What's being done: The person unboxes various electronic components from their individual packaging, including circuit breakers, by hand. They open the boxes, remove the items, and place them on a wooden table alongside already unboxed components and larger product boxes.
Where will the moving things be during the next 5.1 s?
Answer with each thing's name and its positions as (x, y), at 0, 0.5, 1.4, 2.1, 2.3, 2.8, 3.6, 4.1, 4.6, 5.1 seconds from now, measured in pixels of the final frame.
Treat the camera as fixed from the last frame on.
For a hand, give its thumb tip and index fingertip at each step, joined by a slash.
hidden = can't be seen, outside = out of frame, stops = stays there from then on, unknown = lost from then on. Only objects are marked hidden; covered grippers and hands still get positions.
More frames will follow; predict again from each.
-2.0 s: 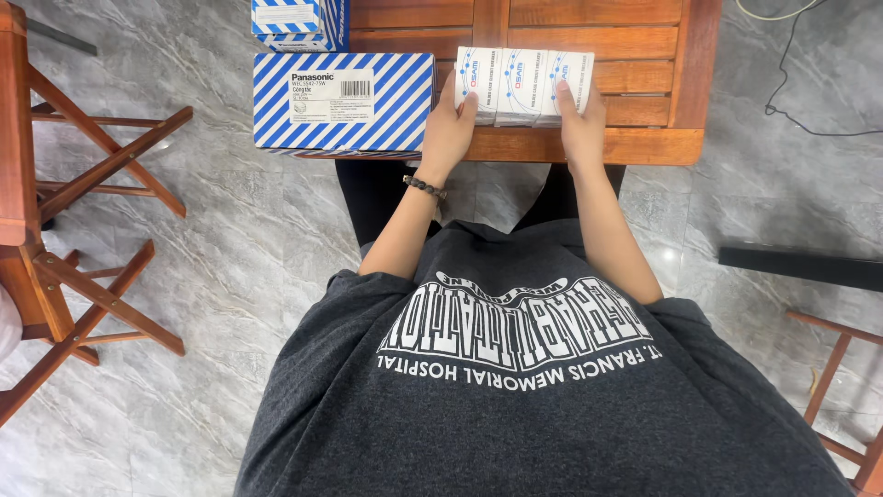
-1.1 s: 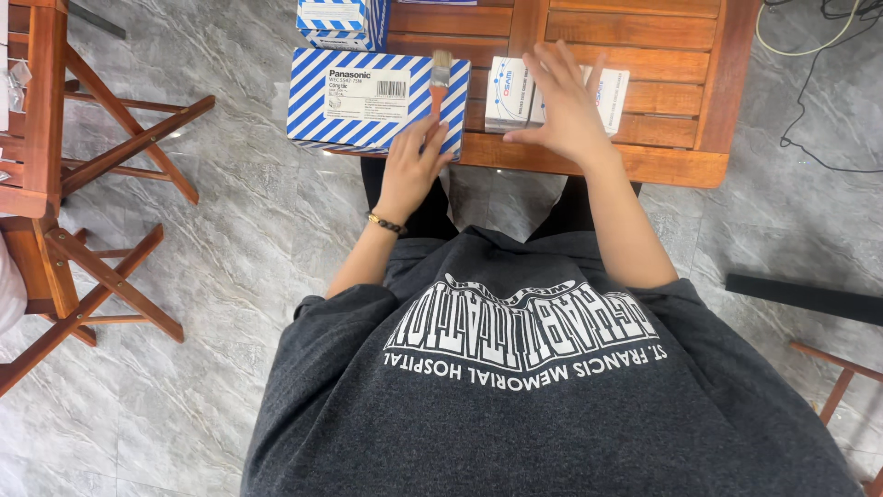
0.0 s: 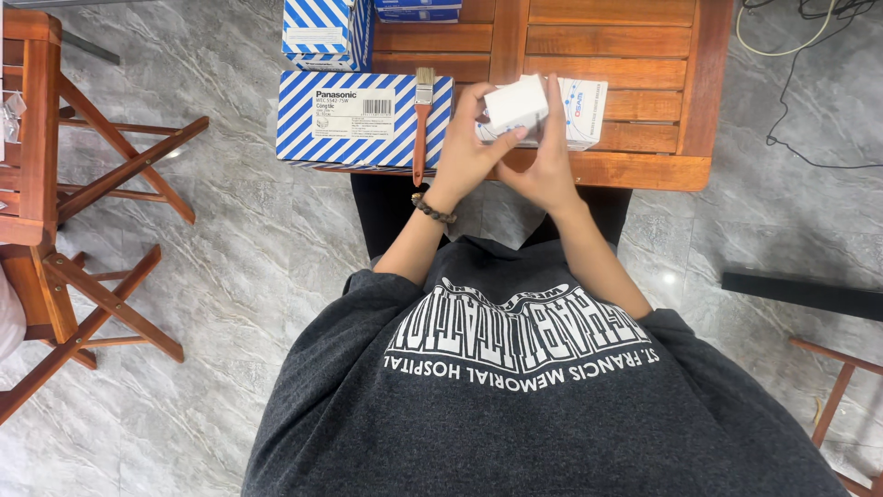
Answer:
small white product box: (516, 106) (522, 123) (528, 134) (535, 127) (539, 126) (541, 130) (543, 144) (545, 114) (597, 53) (595, 14)
white circuit breaker: hidden hidden hidden hidden (528, 131) (520, 134) (508, 139) (523, 109) hidden hidden
left hand: (522, 129)/(497, 91) (516, 134)/(523, 89) (493, 100)/(525, 104) (526, 150)/(529, 118) (525, 141)/(503, 129) (524, 142)/(525, 131) (521, 181)/(536, 114) (533, 135)/(537, 84) (537, 142)/(517, 83) (486, 133)/(475, 95)
right hand: (489, 154)/(552, 79) (512, 142)/(534, 90) (510, 161)/(550, 94) (522, 157)/(546, 113) (523, 151)/(579, 95) (511, 148)/(586, 81) (516, 170)/(539, 112) (574, 108)/(531, 95) (620, 53)/(589, 50) outside

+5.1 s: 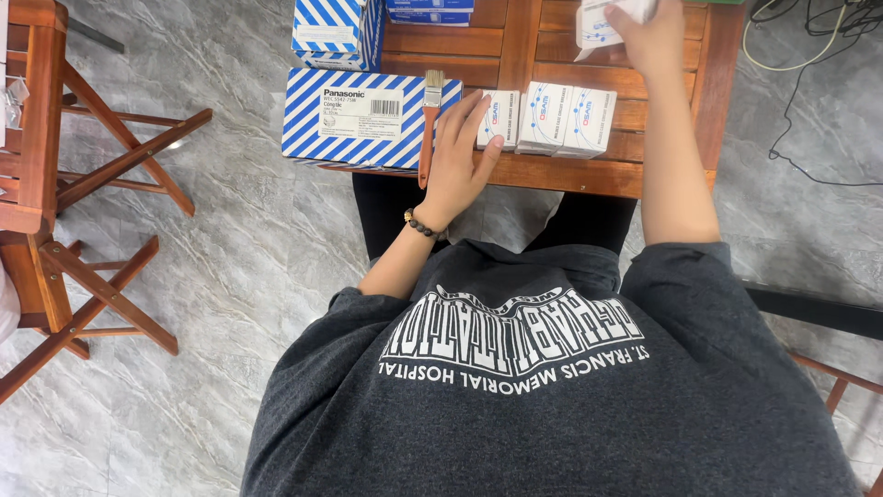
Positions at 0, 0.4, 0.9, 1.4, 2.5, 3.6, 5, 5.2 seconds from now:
small white product box: (610, 21) (559, 22) (568, 13) (602, 2) (617, 47) (688, 5) (661, 17) (661, 17)
small white product box: (546, 113) (546, 113) (546, 113) (546, 113) (546, 113) (546, 113) (591, 110) (586, 122)
white circuit breaker: hidden hidden hidden (578, 18) hidden (536, 42) stops
left hand: (498, 137)/(489, 98) (496, 141)/(486, 104) (493, 141)/(486, 105) (500, 131)/(499, 101) (562, 74)/(555, 59) (508, 80)/(503, 84) (559, 176)/(574, 119) (551, 139)/(550, 73)
right hand: (609, 5)/outside (549, 26)/(569, 2) (563, 11)/outside (582, 4)/(622, 2) (657, 20)/(632, 40) (672, 23)/(683, 7) (533, 141)/(579, 87) (534, 140)/(570, 95)

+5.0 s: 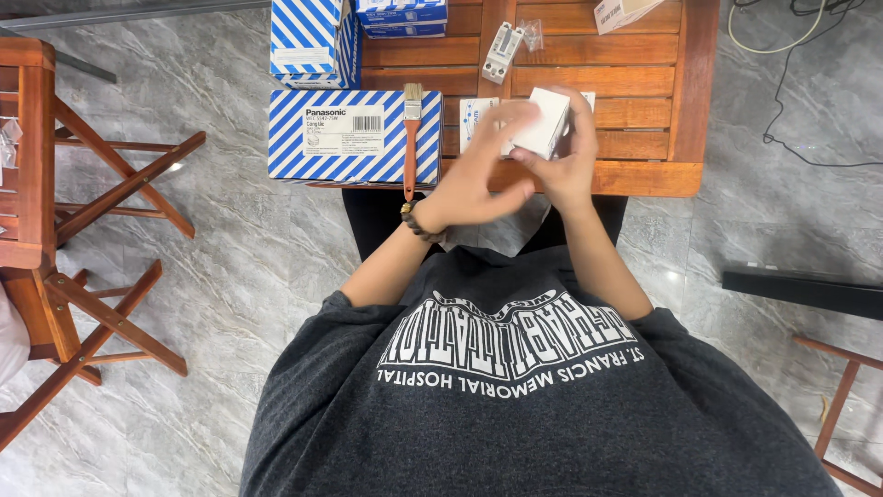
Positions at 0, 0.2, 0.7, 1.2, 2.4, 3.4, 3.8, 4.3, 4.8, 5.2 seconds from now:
small white product box: (542, 123) (541, 132) (542, 141) (536, 145) (566, 146) (579, 136) (585, 137) (581, 148) (575, 160) (578, 157)
white circuit breaker: hidden hidden hidden hidden (547, 152) (564, 133) (570, 140) (550, 157) (539, 166) (535, 162)
small clear plastic bag: hidden hidden hidden hidden hidden (508, 67) (533, 47) stops
left hand: (538, 180)/(547, 124) (528, 144)/(521, 79) (531, 144)/(541, 88) (498, 128)/(526, 92) (514, 150)/(557, 130) (498, 59)/(504, 62) (530, 60)/(532, 34) (546, 175)/(560, 148) (550, 186)/(554, 153) (541, 175)/(553, 145)
right hand: (511, 147)/(552, 91) (511, 146)/(542, 99) (521, 144)/(532, 116) (510, 182)/(549, 108) (534, 159)/(577, 111) (544, 151)/(599, 104) (553, 154)/(604, 115) (549, 172)/(584, 117) (543, 187)/(581, 120) (545, 182)/(581, 113)

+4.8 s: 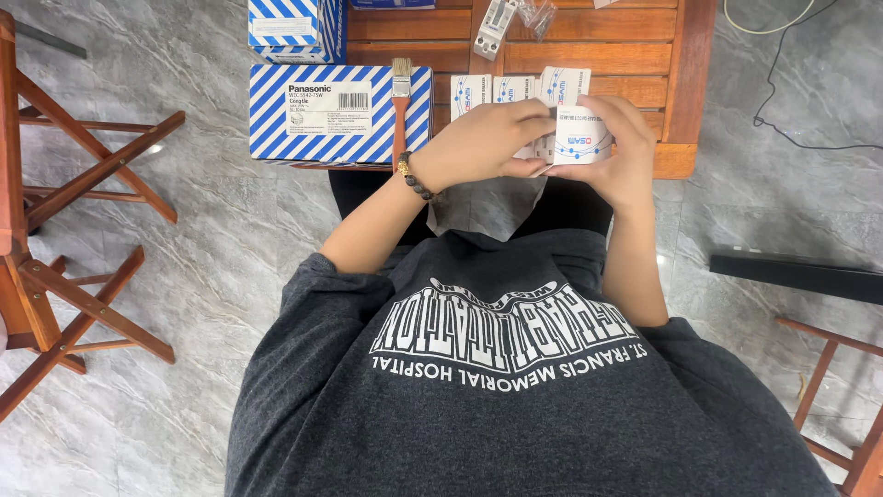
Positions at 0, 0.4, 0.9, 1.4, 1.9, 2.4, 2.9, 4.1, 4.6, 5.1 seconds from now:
small white product box: (579, 135) (584, 132) (692, 77) (668, 84) (634, 6) stops
small white product box: (564, 86) (564, 86) (564, 86) (564, 86) (564, 86) (574, 87) (544, 100) (558, 124) (549, 111) hidden
white circuit breaker: (539, 144) (535, 140) (552, 11) (549, 38) stops
left hand: (549, 166)/(553, 132) (540, 155)/(552, 124) (523, 34)/(531, 9) (518, 45)/(527, 42) (499, 77)/(503, 81) (490, 98)/(497, 97) (515, 94)/(523, 60) (522, 129)/(539, 83) (503, 108)/(538, 78) (508, 57)/(530, 33)
right hand: (542, 167)/(582, 97) (544, 161)/(582, 89) (654, 107)/(702, 72) (616, 100)/(678, 74) (587, 27)/(646, 15) (525, 103)/(585, 78) (535, 127)/(552, 64) (530, 131)/(538, 88) (538, 144)/(543, 88) (528, 131)/(552, 68)

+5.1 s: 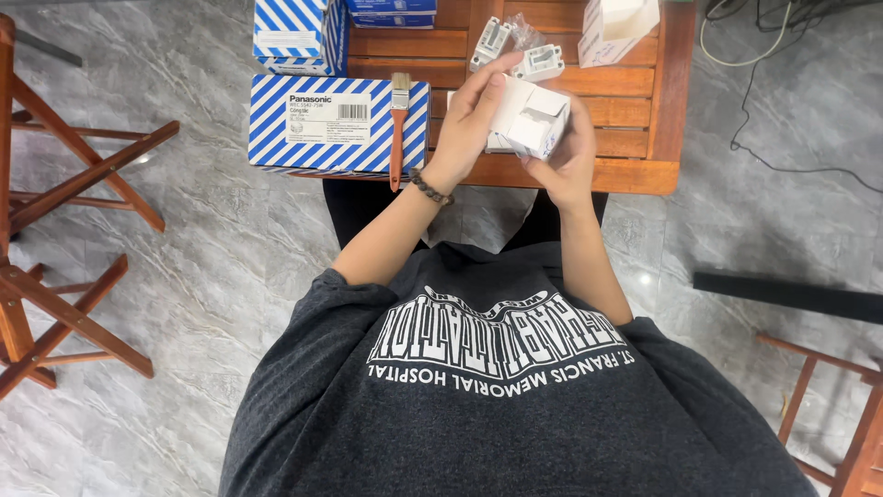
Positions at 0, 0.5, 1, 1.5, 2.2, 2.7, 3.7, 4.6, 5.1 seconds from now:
small white product box: (533, 119) (546, 120) (549, 121) (546, 132) (570, 122) (572, 132) (583, 140) (571, 129) (633, 116)
white circuit breaker: hidden hidden (543, 129) (550, 127) (560, 124) (554, 136) (525, 129) (514, 127) (465, 24)
left hand: (504, 80)/(525, 59) (532, 128)/(540, 98) (525, 154)/(530, 134) (529, 118)/(544, 93) (513, 40)/(515, 37) (545, 137)/(551, 127) (527, 151)/(526, 133) (509, 147)/(516, 121) (458, 45)/(451, 23)
right hand: (523, 151)/(546, 92) (540, 148)/(559, 91) (538, 142)/(562, 92) (528, 147)/(542, 99) (555, 154)/(581, 102) (554, 152)/(574, 104) (567, 173)/(567, 106) (551, 170)/(562, 102) (611, 128)/(648, 114)

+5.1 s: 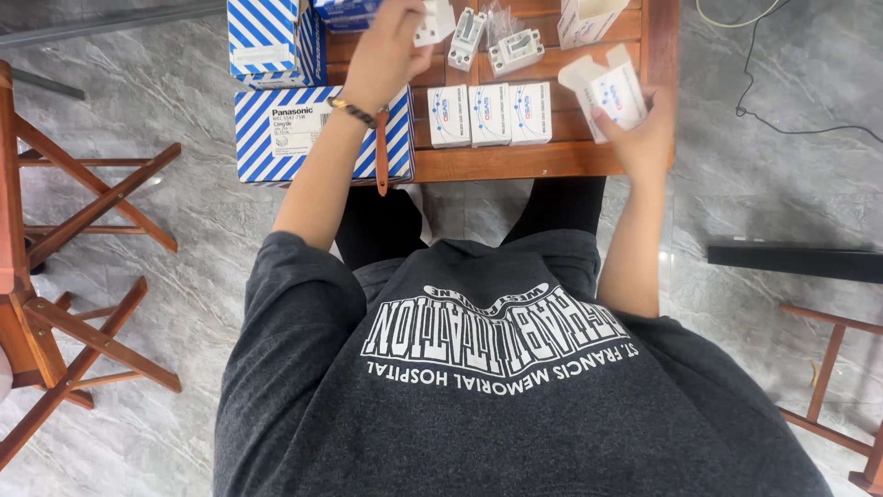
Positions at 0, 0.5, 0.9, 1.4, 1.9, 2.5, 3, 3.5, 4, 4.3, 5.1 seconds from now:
small white product box: (613, 98) (608, 102) (653, 55) outside (635, 0) stops
small white product box: (530, 113) (530, 113) (530, 113) (530, 113) (530, 113) (536, 109) (532, 112) (527, 125) (490, 145) (527, 126) (519, 138)
white circuit breaker: (432, 22) (438, 37) (438, 39) (433, 34) stops
left hand: (432, 42)/(423, 21) (426, 56)/(429, 39) (424, 67)/(432, 56) (451, 104)/(448, 81) (478, 116)/(473, 98) (514, 116)/(510, 82) (517, 126)/(524, 91) (504, 134)/(520, 96) (513, 110)/(518, 95) (477, 109)/(497, 87) (497, 127)/(514, 95)
right hand: (597, 111)/(634, 93) (586, 103)/(626, 106) (623, 71)/(671, 63) outside (540, 99)/(586, 61) (518, 147)/(540, 80) (511, 126)/(536, 77) (524, 130)/(512, 101) (475, 173)/(507, 101) (496, 142)/(532, 90) (500, 149)/(515, 103)

